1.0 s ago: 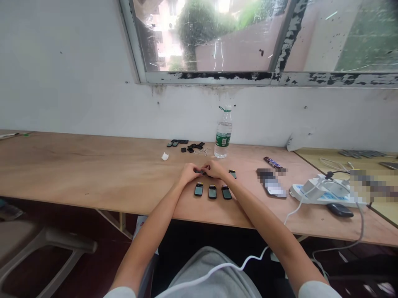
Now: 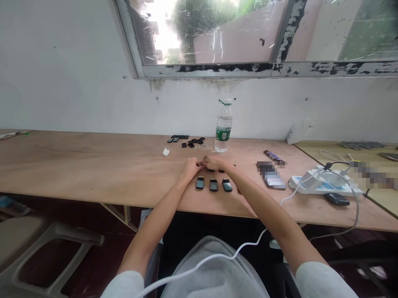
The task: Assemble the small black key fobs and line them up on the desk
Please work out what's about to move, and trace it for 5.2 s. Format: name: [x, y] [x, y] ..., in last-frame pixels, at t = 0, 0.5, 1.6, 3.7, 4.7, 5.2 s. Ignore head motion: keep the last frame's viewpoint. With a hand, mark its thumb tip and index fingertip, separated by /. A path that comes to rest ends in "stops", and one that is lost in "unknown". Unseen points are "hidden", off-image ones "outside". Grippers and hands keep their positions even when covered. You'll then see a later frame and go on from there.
dark rounded case: [336, 199] [336, 199] [342, 198] [286, 168] stops
left hand: [203, 168]/[201, 168] [211, 163]/[208, 164] [207, 160]/[206, 163] [205, 161]/[204, 164] [207, 164]/[205, 164] [212, 169]/[211, 166]
right hand: [205, 165]/[205, 168] [226, 161]/[220, 162] [333, 198]/[333, 193] [305, 179]/[304, 179] [215, 163]/[208, 164] [215, 163]/[210, 164]

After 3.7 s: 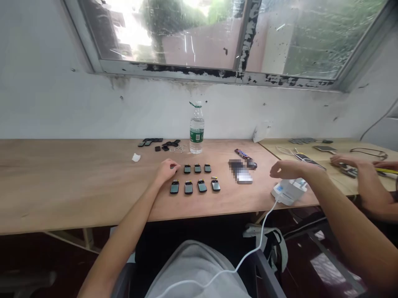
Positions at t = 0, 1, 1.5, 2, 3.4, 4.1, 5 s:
left hand: [179, 165]/[178, 168] [181, 168]/[180, 168] [187, 172]/[186, 169] [184, 174]/[184, 172] [187, 174]/[185, 174] [193, 167]/[191, 169] [197, 170]/[195, 170]
right hand: [265, 173]/[265, 173] [190, 166]/[184, 167] [191, 166]/[186, 167] [192, 169]/[188, 169] [188, 167]/[188, 171] [202, 165]/[196, 165] [199, 162]/[198, 162]

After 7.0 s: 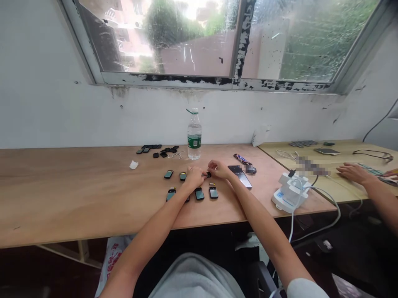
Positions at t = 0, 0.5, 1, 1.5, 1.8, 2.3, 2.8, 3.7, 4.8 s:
left hand: [205, 176]/[207, 176] [206, 176]/[206, 178] [208, 177]/[206, 178] [208, 178]/[206, 179] [207, 178]/[207, 177] [208, 176]/[207, 173] [175, 179]/[176, 180] [166, 200]/[169, 198] [169, 200]/[170, 199]

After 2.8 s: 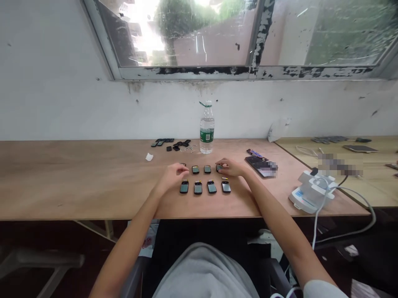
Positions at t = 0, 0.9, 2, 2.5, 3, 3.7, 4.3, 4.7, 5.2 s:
left hand: [187, 171]/[188, 172] [179, 190]/[182, 189] [182, 191]/[183, 190] [184, 192]/[180, 191] [202, 192]/[199, 188] [194, 187]/[195, 188] [195, 187]/[194, 188] [199, 190]/[194, 190] [217, 193]/[212, 189]
right hand: [219, 171]/[215, 165] [188, 179]/[183, 184] [183, 183]/[186, 185] [196, 174]/[189, 178] [202, 179]/[195, 183] [199, 179]/[195, 177] [199, 180]/[198, 183] [208, 174]/[201, 177] [214, 180]/[207, 182]

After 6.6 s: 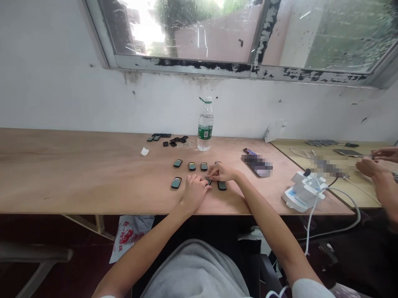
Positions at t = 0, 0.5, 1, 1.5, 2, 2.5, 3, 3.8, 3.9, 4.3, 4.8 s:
left hand: [210, 187]/[207, 186] [209, 185]/[208, 185] [227, 190]/[222, 183] [221, 185]/[221, 184] [220, 185]/[220, 186] [223, 187]/[221, 185] [211, 179]/[211, 177] [182, 164]/[183, 165] [184, 164]/[184, 165] stops
right hand: [209, 179]/[208, 181] [217, 171]/[212, 173] [221, 176]/[216, 176] [222, 177]/[220, 175] [221, 178]/[225, 181] [220, 179]/[217, 177] [219, 177]/[215, 177] [305, 183]/[307, 183] [305, 187]/[308, 185] [303, 190]/[305, 188] [303, 180]/[307, 180]

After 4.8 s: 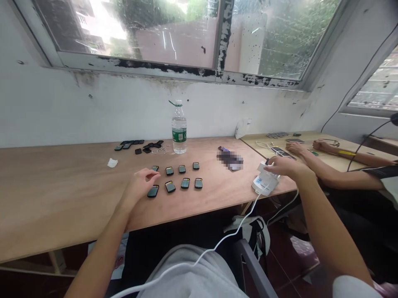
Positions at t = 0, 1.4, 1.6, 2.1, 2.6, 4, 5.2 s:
white charger plug: [269, 172] [269, 172] [268, 173] [269, 174] [270, 174] [273, 176] [286, 168]
left hand: [159, 174]/[159, 176] [247, 198]/[254, 195] [246, 200]/[250, 200] [256, 201]/[262, 190] [257, 196]/[260, 190] [274, 191]/[258, 168] [271, 192]/[260, 170]
right hand: [265, 169]/[268, 168] [260, 169]/[264, 169] [259, 171]/[265, 171] [260, 172]/[265, 171] [259, 174]/[263, 173] [266, 180]/[273, 181] [284, 169]/[291, 170]

